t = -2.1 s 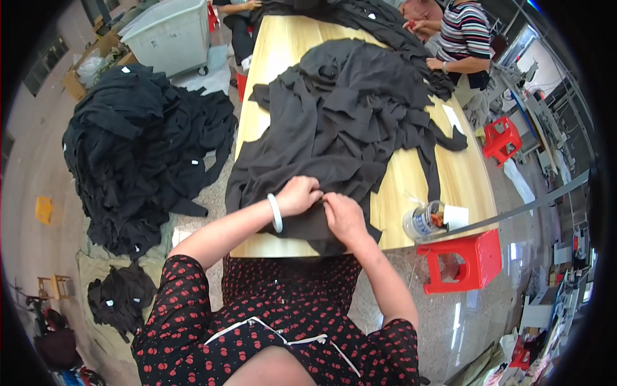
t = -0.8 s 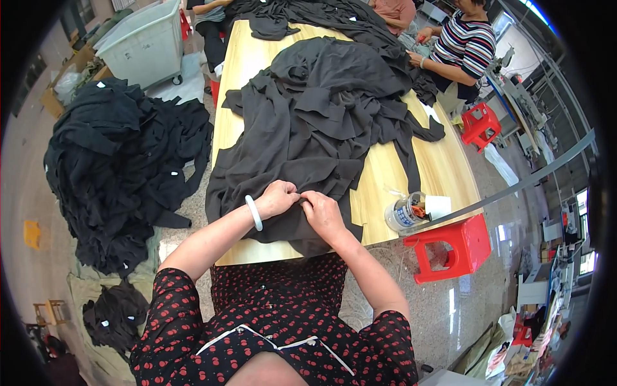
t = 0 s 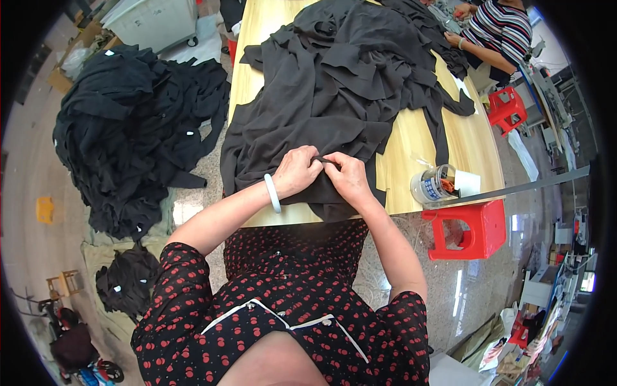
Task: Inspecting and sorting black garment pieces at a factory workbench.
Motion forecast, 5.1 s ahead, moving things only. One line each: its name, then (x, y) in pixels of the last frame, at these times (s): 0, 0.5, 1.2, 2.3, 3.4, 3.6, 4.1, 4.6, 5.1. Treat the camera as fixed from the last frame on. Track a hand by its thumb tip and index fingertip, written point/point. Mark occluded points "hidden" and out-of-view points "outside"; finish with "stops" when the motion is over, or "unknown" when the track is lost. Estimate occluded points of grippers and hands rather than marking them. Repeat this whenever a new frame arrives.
left hand: (315, 160)/(311, 159) (304, 163)/(306, 158) (328, 167)/(318, 155) (334, 157)/(333, 158) (323, 163)/(323, 160) (321, 163)/(321, 159) (318, 175)/(318, 169) (352, 172)/(341, 157) (347, 151)/(344, 156)
right hand: (327, 163)/(327, 156) (321, 167)/(319, 161) (345, 180)/(344, 173) (343, 168)/(343, 162) (340, 165)/(339, 159) (339, 167)/(337, 161) (329, 176)/(331, 171) (351, 195)/(359, 192) (367, 180)/(367, 175)

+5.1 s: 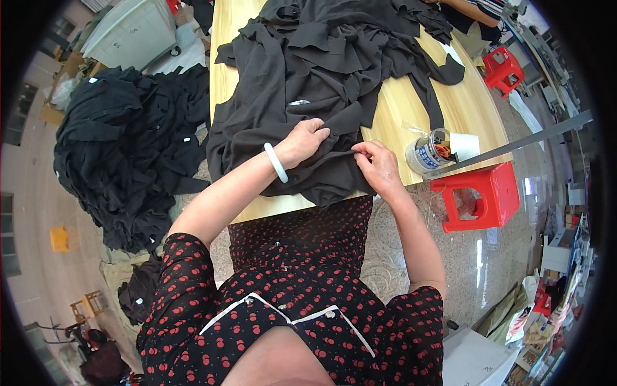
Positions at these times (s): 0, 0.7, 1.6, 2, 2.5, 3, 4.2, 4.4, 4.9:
black buttoned garment: (278, 130) (276, 130) (276, 127) (276, 126) (276, 129) (274, 130) (82, 275) (105, 300) (139, 292)
left hand: (330, 130)/(328, 136) (337, 127)/(334, 130) (333, 136)/(329, 137) (330, 139)/(325, 140) (330, 148)/(322, 146) (325, 146)/(320, 145) (56, 328)/(56, 334) (79, 310)/(81, 316) (205, 212)/(200, 203)
right hand: (357, 157)/(356, 152) (354, 138)/(353, 135) (343, 145)/(342, 140) (342, 146)/(341, 139) (339, 148)/(338, 142) (337, 152)/(334, 143) (336, 102)/(338, 101) (339, 102)/(340, 100) (255, 110)/(266, 92)

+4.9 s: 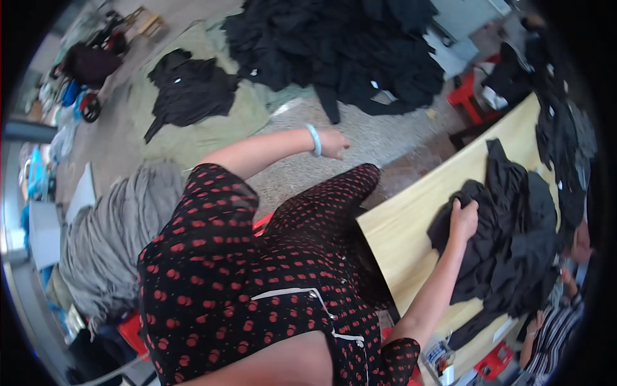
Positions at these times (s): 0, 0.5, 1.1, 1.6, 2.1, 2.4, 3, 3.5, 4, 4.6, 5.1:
black buttoned garment: (516, 236) (516, 236) (522, 240) (519, 278) (532, 281) (472, 267) (446, 266) (431, 253) (447, 267) (446, 245) (446, 243)
left hand: (340, 160)/(345, 148) (445, 197)/(449, 190) (454, 216)/(457, 212) (511, 236)/(541, 233) (557, 180)/(563, 185) (397, 222)/(412, 205) (478, 261)/(483, 257) (443, 128)/(430, 124) (451, 256)/(454, 251) (435, 244)/(433, 236) (439, 256)/(425, 239)
right hand: (456, 198)/(470, 203) (461, 267)/(461, 262) (519, 238)/(520, 243) (504, 305)/(505, 300) (539, 332)/(546, 323) (442, 327)/(447, 320) (428, 302)/(447, 309) (454, 322)/(455, 321) (477, 337)/(478, 336) (433, 284)/(438, 282) (420, 278)/(427, 276)

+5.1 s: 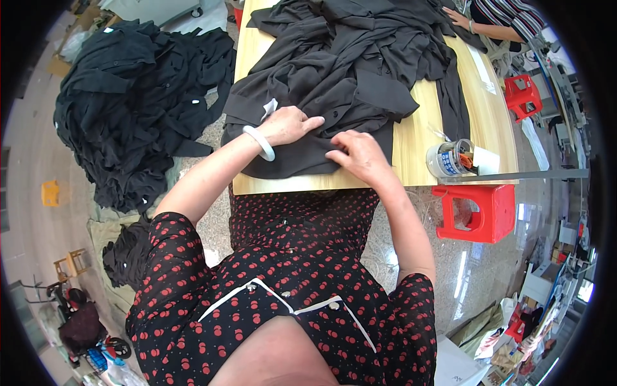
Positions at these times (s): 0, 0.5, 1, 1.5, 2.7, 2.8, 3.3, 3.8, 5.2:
black buttoned garment: (313, 108) (313, 106) (313, 103) (311, 101) (322, 99) (323, 101) (318, 110) (324, 106) (327, 99)
left hand: (321, 122)/(302, 130) (316, 133)/(309, 129) (318, 132)/(313, 131) (319, 136)/(314, 134) (304, 132)/(308, 130) (307, 137)/(312, 134) (338, 130)/(326, 128) (345, 134)/(340, 127) (336, 138)/(334, 136)
right hand: (333, 153)/(338, 144) (321, 151)/(323, 146) (329, 142)/(328, 135) (329, 139)/(327, 134) (318, 138)/(317, 133) (318, 143)/(317, 138) (344, 163)/(349, 155) (352, 149)/(348, 143) (345, 143)/(345, 143)

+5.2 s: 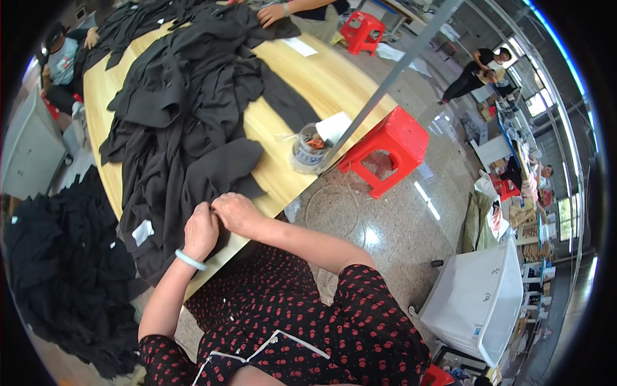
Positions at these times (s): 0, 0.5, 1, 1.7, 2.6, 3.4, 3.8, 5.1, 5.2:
black buttoned garment: (183, 188) (180, 200) (184, 202) (186, 199) (188, 177) (188, 179) (186, 196) (186, 203) (186, 204)
left hand: (211, 212)/(209, 211) (204, 213)/(203, 208) (214, 218)/(209, 216) (234, 199)/(227, 196) (218, 194)/(215, 198) (214, 196)/(220, 199) (226, 194)/(227, 197) stops
right hand: (219, 210)/(220, 211) (217, 206)/(213, 203) (229, 213)/(228, 199) (243, 205)/(240, 202) (239, 201)/(235, 198) (228, 200)/(226, 197) (235, 197)/(232, 195) (241, 203)/(240, 198) (242, 205)/(241, 200)

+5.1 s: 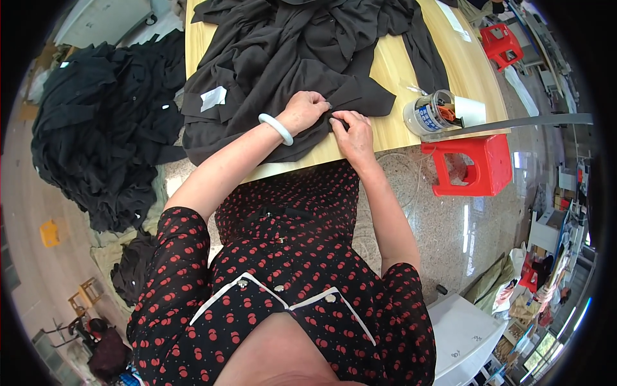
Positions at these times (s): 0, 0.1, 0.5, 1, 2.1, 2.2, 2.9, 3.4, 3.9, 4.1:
left hand: (328, 106)/(325, 111) (327, 106)/(324, 110) (327, 106)/(321, 111) (329, 125)/(328, 114) (332, 108)/(327, 112) (332, 109)/(327, 112) (329, 114)/(324, 114) (332, 122)/(325, 119) (327, 119)/(325, 117) (327, 124)/(325, 120)

